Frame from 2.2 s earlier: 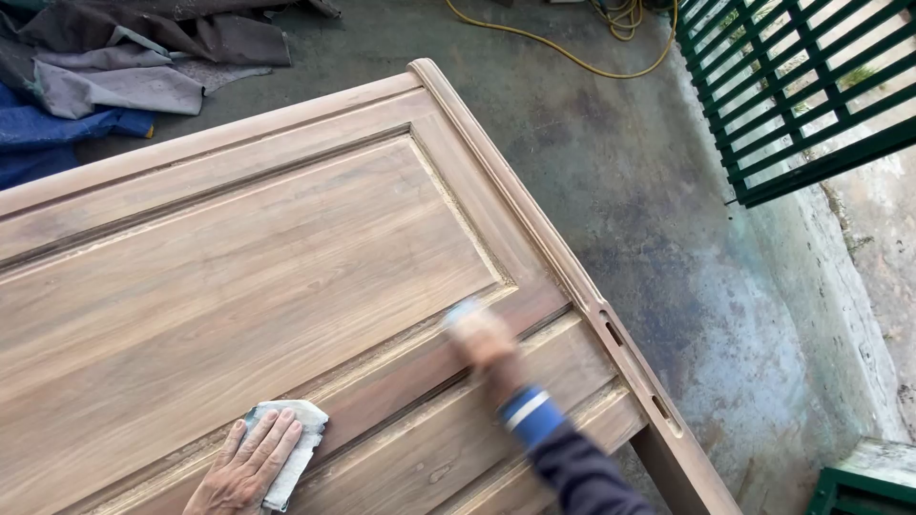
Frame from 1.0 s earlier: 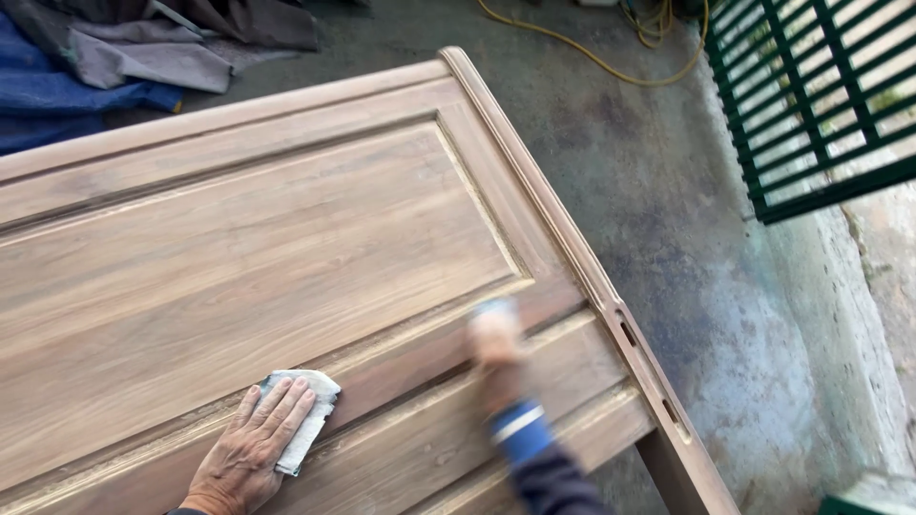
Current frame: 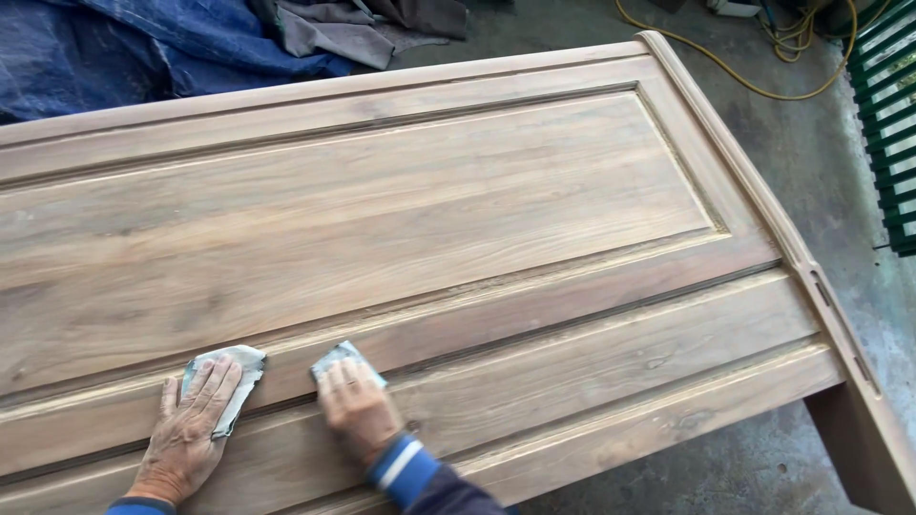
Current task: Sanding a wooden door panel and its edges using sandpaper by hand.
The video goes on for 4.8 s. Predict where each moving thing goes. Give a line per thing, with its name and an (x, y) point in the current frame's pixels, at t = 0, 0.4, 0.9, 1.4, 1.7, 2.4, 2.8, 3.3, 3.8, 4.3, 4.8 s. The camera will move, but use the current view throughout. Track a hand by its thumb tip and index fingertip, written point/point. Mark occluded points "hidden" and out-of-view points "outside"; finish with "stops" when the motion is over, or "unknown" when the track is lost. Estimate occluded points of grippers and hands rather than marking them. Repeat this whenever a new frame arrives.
large worn gray and blue sandpaper: (226, 383) (224, 391) (223, 389) (215, 397) (209, 395) (414, 398) (664, 344) (708, 332) (808, 433) (760, 397) (760, 389)
small folded blue-gray sandpaper: (345, 366) (498, 300) (519, 312) (603, 277) (403, 344) (548, 377) (862, 407) (821, 367) (858, 402) (850, 440) (851, 438)
left hand: (226, 423)/(245, 367) (227, 421)/(232, 374) (230, 422)/(234, 374) (221, 426)/(227, 380) (221, 420)/(220, 379) (416, 420)/(428, 390) (661, 372)/(680, 334) (710, 357)/(719, 322) (811, 453)/(808, 415) (780, 401)/(763, 378) (780, 395)/(756, 372)
right hand: (571, 300)/(566, 296) (482, 321)/(482, 324) (536, 315)/(533, 304) (555, 294)/(560, 304) (425, 356)/(421, 337) (549, 405)/(538, 382) (860, 439)/(858, 409) (821, 394)/(818, 373) (868, 421)/(857, 398) (843, 442)/(829, 423) (851, 444)/(840, 422)

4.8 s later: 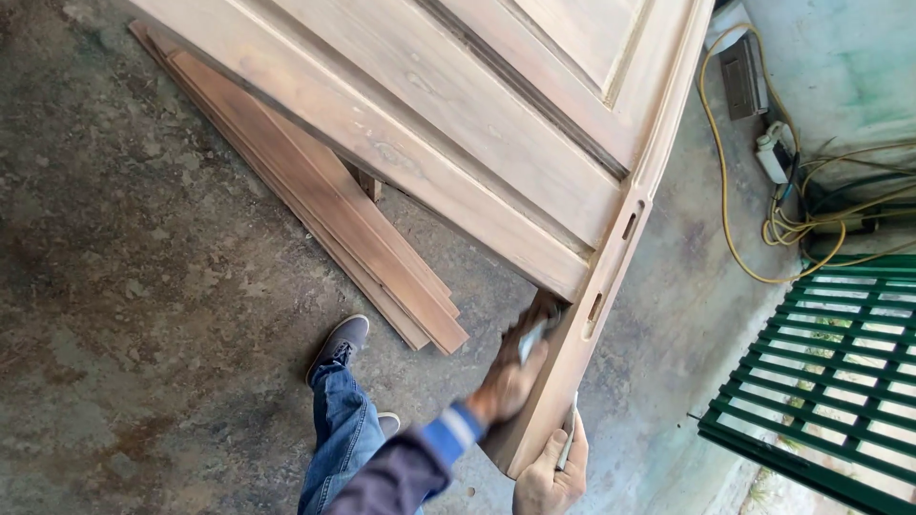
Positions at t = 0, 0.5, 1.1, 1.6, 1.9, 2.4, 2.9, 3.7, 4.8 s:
large worn gray and blue sandpaper: (534, 336) (544, 384) (501, 432) (479, 407) (615, 303) (625, 309) (652, 306) (656, 306) (645, 311)
small folded blue-gray sandpaper: (568, 433) (570, 434) (575, 427) (549, 421) (623, 337) (655, 338) (617, 356) (607, 360) (580, 381)
left hand: (544, 344)/(547, 329) (539, 418)/(546, 365) (506, 465)/(502, 414) (480, 429)/(486, 397) (610, 333)/(620, 287) (617, 338)/(627, 298) (643, 338)/(655, 298) (642, 337)/(660, 296) (634, 340)/(647, 301)
right hand: (562, 436)/(573, 413) (563, 431)/(572, 405) (570, 425)/(578, 402) (552, 422)/(552, 393) (625, 346)/(621, 311) (675, 328)/(646, 291) (620, 360)/(616, 325) (604, 358)/(614, 326) (577, 381)/(589, 356)

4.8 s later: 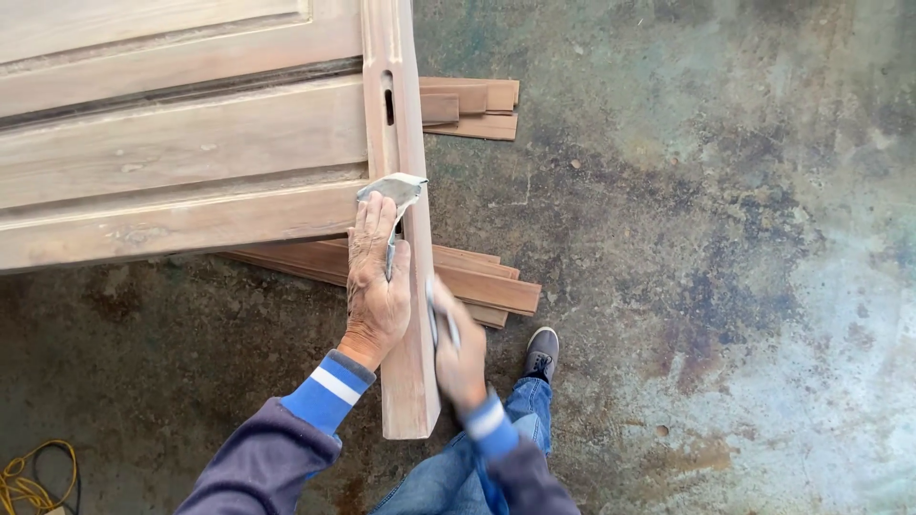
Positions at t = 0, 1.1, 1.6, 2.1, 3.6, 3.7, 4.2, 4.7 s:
large worn gray and blue sandpaper: (391, 209) (402, 193) (403, 190) (396, 197) (398, 192) (401, 188) (412, 226) (407, 208)
small folded blue-gray sandpaper: (441, 310) (440, 241) (446, 253) (440, 279) (440, 299) (445, 394) (454, 286) (443, 1)
left hand: (404, 244)/(389, 199) (401, 229)/(391, 180) (405, 228)/(395, 183) (403, 229)/(390, 183) (405, 230)/(393, 182) (406, 231)/(395, 183) (420, 261)/(405, 223) (420, 236)/(398, 205)
right hand: (439, 312)/(433, 281) (438, 239)/(430, 214) (438, 252)/(427, 227) (438, 275)/(427, 251) (441, 307)/(424, 281) (457, 385)/(453, 366) (444, 270)/(437, 248) (437, 17)/outside

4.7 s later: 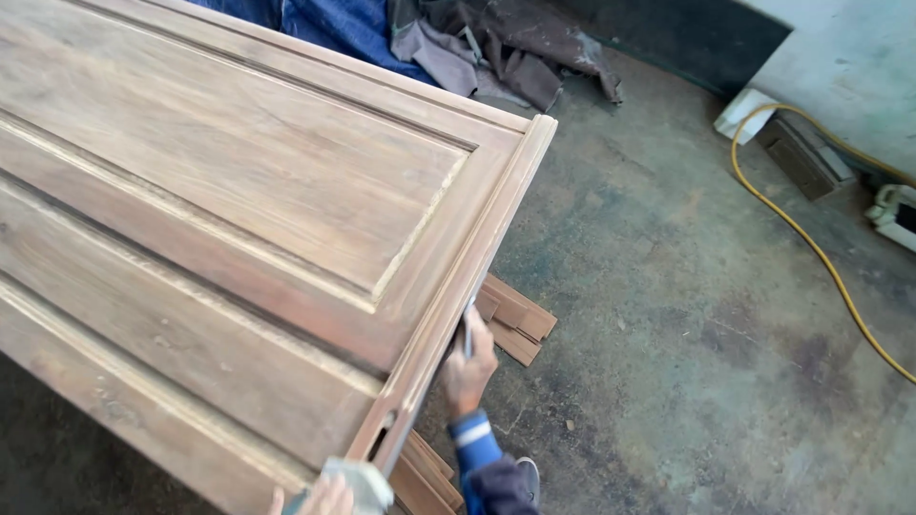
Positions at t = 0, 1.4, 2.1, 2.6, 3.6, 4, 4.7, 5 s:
large worn gray and blue sandpaper: (348, 489) (384, 413) (380, 391) (387, 370) (396, 365) stops
small folded blue-gray sandpaper: (468, 329) (489, 296) (516, 233) (486, 286) (396, 496) (438, 401) (395, 489) (435, 404)
left hand: outside/(338, 489) (385, 422)/(387, 405) (386, 409)/(388, 383) (405, 402)/(395, 349) (406, 395)/(409, 339) (410, 391)/(409, 339) stops
right hand: (456, 340)/(467, 311) (484, 297)/(486, 272) (512, 237)/(508, 225) (485, 296)/(482, 271) (384, 492)/(390, 466) (433, 406)/(432, 388) (397, 489)/(394, 462) (436, 416)/(429, 393)

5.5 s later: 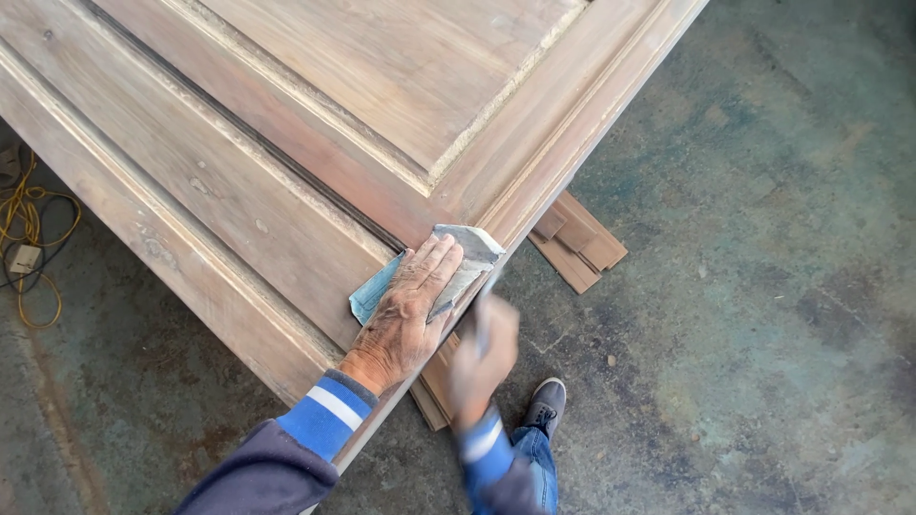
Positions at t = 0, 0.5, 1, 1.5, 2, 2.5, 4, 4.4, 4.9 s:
large worn gray and blue sandpaper: (438, 272) (436, 269) (424, 289) (459, 252) (515, 214) (502, 236) (547, 132) (453, 268) (445, 272)
small folded blue-gray sandpaper: (481, 318) (506, 276) (616, 150) (707, 58) (732, 35) (713, 58) (647, 100) (553, 239) (524, 257)
left hand: (454, 304)/(459, 246) (445, 298)/(454, 247) (427, 309)/(434, 272) (530, 231)/(535, 211) (517, 222)/(519, 203) (497, 241)/(503, 224) (571, 180)/(572, 102) (470, 314)/(486, 246) (452, 322)/(471, 253)
right hand: (480, 330)/(478, 300) (501, 281)/(505, 262) (613, 148)/(611, 142) (703, 60)/(709, 37) (726, 40)/(727, 28) (708, 58)/(703, 54) (639, 102)/(643, 94) (543, 249)/(550, 228) (514, 282)/(522, 257)

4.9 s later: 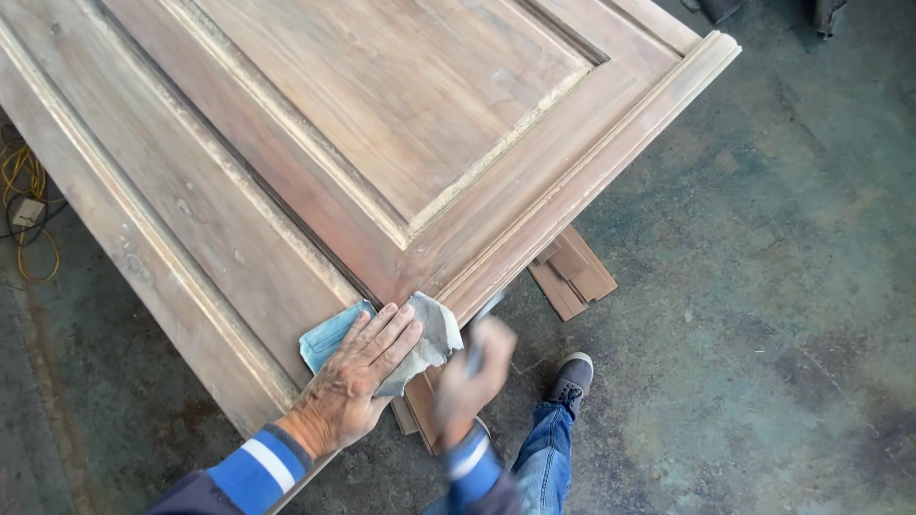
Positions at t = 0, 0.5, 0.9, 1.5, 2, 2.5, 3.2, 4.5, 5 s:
small folded blue-gray sandpaper: (479, 329) (483, 333) (508, 305) (440, 377) (452, 360) (459, 353) (343, 475) (368, 442) (429, 369)
left hand: (396, 389)/(420, 327) (400, 389)/(419, 330) (399, 389)/(414, 329) (398, 392)/(408, 334) (393, 382)/(408, 332) (396, 381)/(412, 329) (396, 373)/(402, 322) (399, 369)/(408, 320) (389, 373)/(408, 315)
right hand: (467, 352)/(475, 331) (469, 351)/(475, 333) (500, 304)/(500, 301) (434, 382)/(437, 370) (443, 366)/(450, 355) (449, 358)/(448, 356) (339, 473)/(342, 467) (364, 441)/(368, 432) (423, 365)/(426, 359)

